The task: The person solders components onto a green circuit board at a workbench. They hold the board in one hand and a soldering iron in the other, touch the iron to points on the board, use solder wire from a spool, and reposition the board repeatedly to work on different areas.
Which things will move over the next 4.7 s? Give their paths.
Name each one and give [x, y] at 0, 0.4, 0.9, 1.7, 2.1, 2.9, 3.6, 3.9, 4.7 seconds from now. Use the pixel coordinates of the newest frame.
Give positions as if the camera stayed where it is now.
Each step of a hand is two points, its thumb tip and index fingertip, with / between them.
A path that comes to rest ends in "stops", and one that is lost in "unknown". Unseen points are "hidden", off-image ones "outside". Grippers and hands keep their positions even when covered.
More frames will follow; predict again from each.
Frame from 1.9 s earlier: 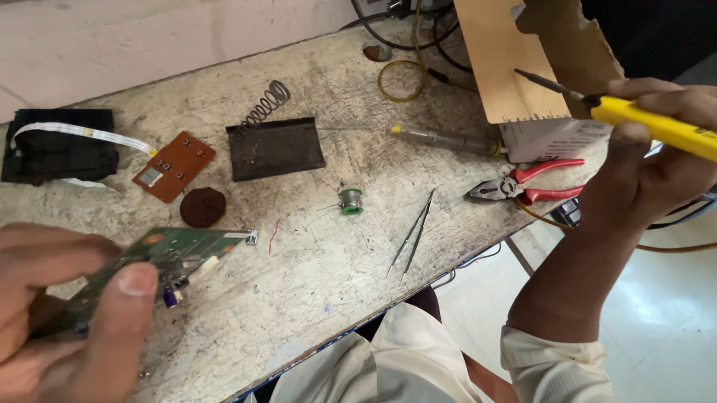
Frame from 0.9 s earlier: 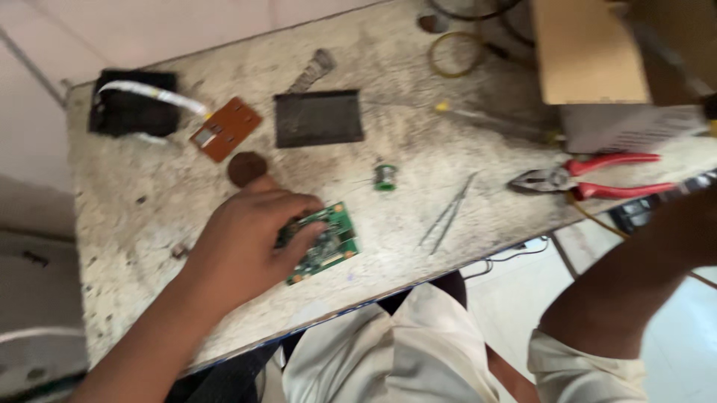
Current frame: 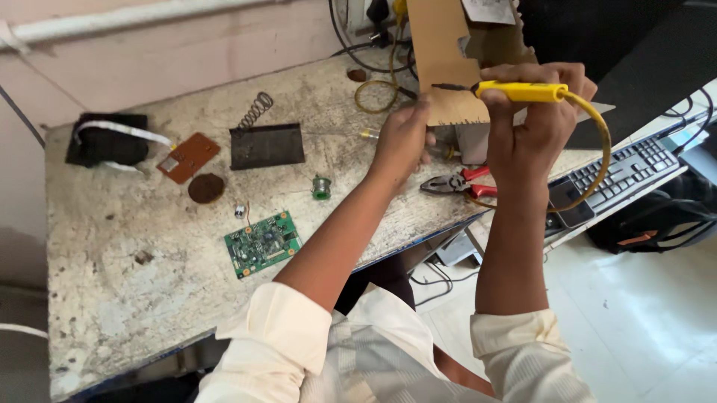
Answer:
yellow soldering iron: [501, 91] [518, 112] [542, 116] [503, 110] [515, 121] [484, 103] [418, 39] [393, 12] [386, 61]
left hand: [424, 99]/[438, 117] [454, 118]/[461, 131] [456, 120]/[463, 131] [460, 137]/[460, 150] [460, 142]/[460, 154] [432, 118]/[407, 109] [264, 74]/[259, 73] [296, 40]/[288, 40] unknown
right hand: [479, 84]/[491, 80] [503, 107]/[513, 109] [531, 106]/[537, 104] [489, 107]/[495, 100] [500, 114]/[506, 110] [497, 107]/[495, 95] [435, 24]/[420, 31] outside/[395, 6] [395, 64]/[387, 60]

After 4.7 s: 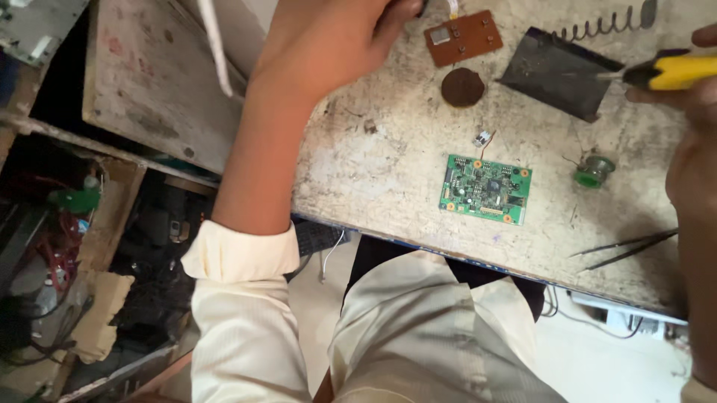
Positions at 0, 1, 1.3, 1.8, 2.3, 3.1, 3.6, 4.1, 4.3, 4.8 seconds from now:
green circuit board: [485, 189] [485, 189] [485, 189] [485, 189] [485, 189] [524, 206] [531, 192] [538, 169] [527, 142] [525, 136]
yellow soldering iron: [667, 73] outside outside outside outside outside hidden hidden outside outside
right hand: [681, 94]/[673, 69] outside outside outside outside outside outside outside outside outside

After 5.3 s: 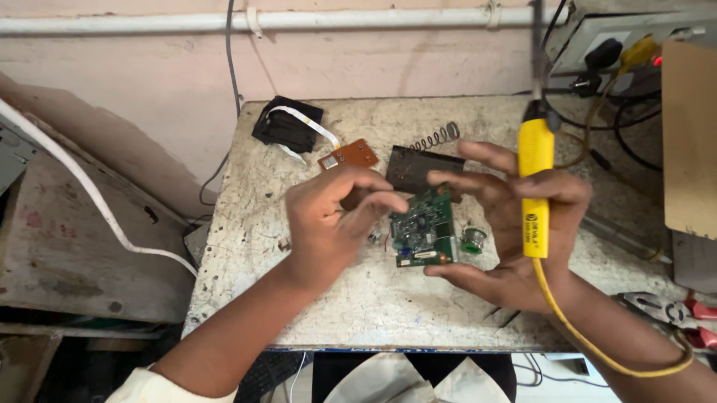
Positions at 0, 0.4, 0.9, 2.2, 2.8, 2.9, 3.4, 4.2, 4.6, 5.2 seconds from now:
green circuit board: [422, 228] [429, 226] [407, 247] [377, 328] [381, 343] [373, 346] [388, 340] [410, 355] [405, 358] [419, 364]
yellow soldering iron: [536, 137] [563, 138] [527, 166] [493, 249] [505, 261] [499, 265] [504, 253] [514, 262] [510, 264] [529, 270]
left hand: [399, 200]/[393, 196] [383, 214]/[379, 202] [372, 226]/[378, 205] [382, 322]/[380, 315] [384, 334]/[384, 327] [376, 337]/[377, 327] [392, 345]/[390, 332] [406, 364]/[415, 353] [405, 371]/[412, 355] [421, 375]/[425, 361]
right hand: [435, 275]/[515, 187] [443, 278]/[541, 194] [421, 294]/[496, 225] [406, 379]/[491, 310] [407, 388]/[501, 322] [400, 391]/[494, 326] [418, 393]/[505, 319] outside/[529, 331] outside/[529, 335] outside/[543, 343]

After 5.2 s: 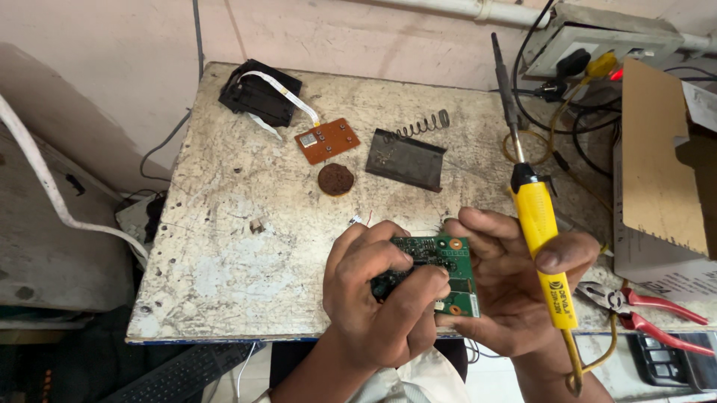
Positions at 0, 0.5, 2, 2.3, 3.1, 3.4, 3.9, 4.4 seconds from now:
green circuit board: [432, 275] [441, 274] [480, 282] [478, 282] [419, 280] [407, 293] [386, 312] [390, 327]
yellow soldering iron: [530, 194] [540, 192] [591, 209] [608, 218] [664, 258] [639, 287] [624, 276] [593, 267]
left hand: [435, 283]/[439, 271] [443, 283]/[450, 271] [478, 271]/[484, 262] [471, 269]/[481, 259] [399, 250]/[411, 253] [383, 262]/[401, 263] [365, 282]/[385, 275] [367, 301]/[387, 288]
right hand: [456, 326]/[539, 252] [462, 325]/[547, 253] [520, 348]/[610, 260] [562, 345]/[633, 268] [651, 336]/[655, 281] [652, 348]/[640, 298] [672, 303]/[616, 276] [664, 278]/[602, 271]

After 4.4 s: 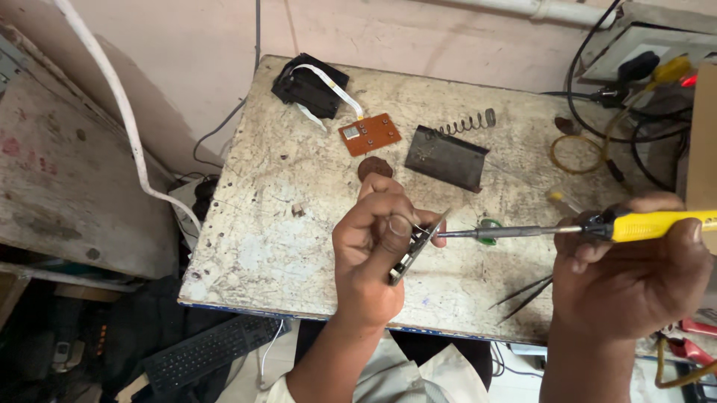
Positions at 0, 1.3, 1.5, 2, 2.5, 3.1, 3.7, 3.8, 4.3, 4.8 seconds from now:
green circuit board: [419, 247] [429, 267] [429, 267] [433, 272] [432, 281] [439, 287] [454, 302] [458, 310] [464, 328] [441, 330]
yellow soldering iron: [622, 227] [595, 213] [594, 211] [589, 209] [594, 219] [608, 225] [631, 236] [638, 239] [656, 254] [630, 261]
left hand: [401, 221]/[418, 217] [419, 239]/[430, 232] [417, 241]/[429, 231] [421, 246]/[432, 239] [422, 254]/[431, 251] [430, 256]/[440, 253] [450, 277]/[458, 270] [459, 283]/[463, 276] [467, 301]/[474, 297] [443, 308]/[443, 296]
right hand: [695, 238]/[630, 229] [659, 204]/[599, 207] [655, 202]/[596, 205] [646, 203]/[594, 211] [666, 208]/[599, 220] [687, 217]/[616, 231] [708, 235]/[636, 239] [714, 241]/[640, 243] outside/[659, 256] outside/[642, 265]

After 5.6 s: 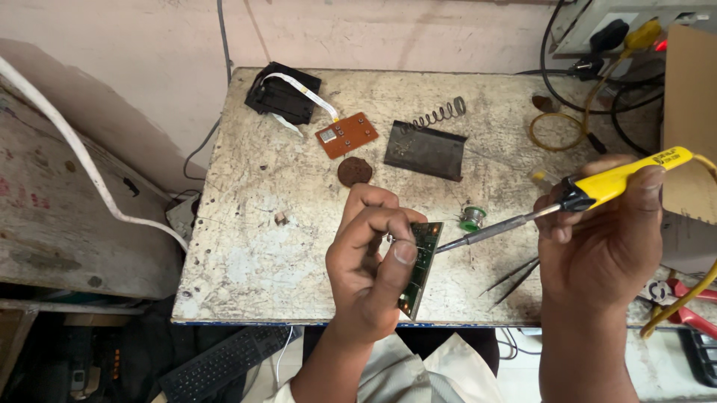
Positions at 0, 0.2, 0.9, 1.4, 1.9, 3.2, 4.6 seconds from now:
green circuit board: [416, 268] [416, 266] [453, 286] [450, 290] [463, 292] [484, 318] [443, 315]
yellow soldering iron: [586, 191] [587, 191] [559, 212] [556, 212] [570, 214] [597, 237] [552, 244]
left hand: [408, 245]/[411, 238] [409, 244]/[411, 237] [465, 271]/[459, 258] [460, 265]/[470, 251] [474, 265]/[477, 250] [500, 302]/[507, 285] [429, 299]/[437, 287]
right hand: [660, 184]/[593, 195] [664, 188]/[598, 195] [517, 264]/[567, 247] [508, 260]/[573, 250] [520, 260]/[586, 254] [542, 279]/[626, 285] [499, 278]/[570, 282]

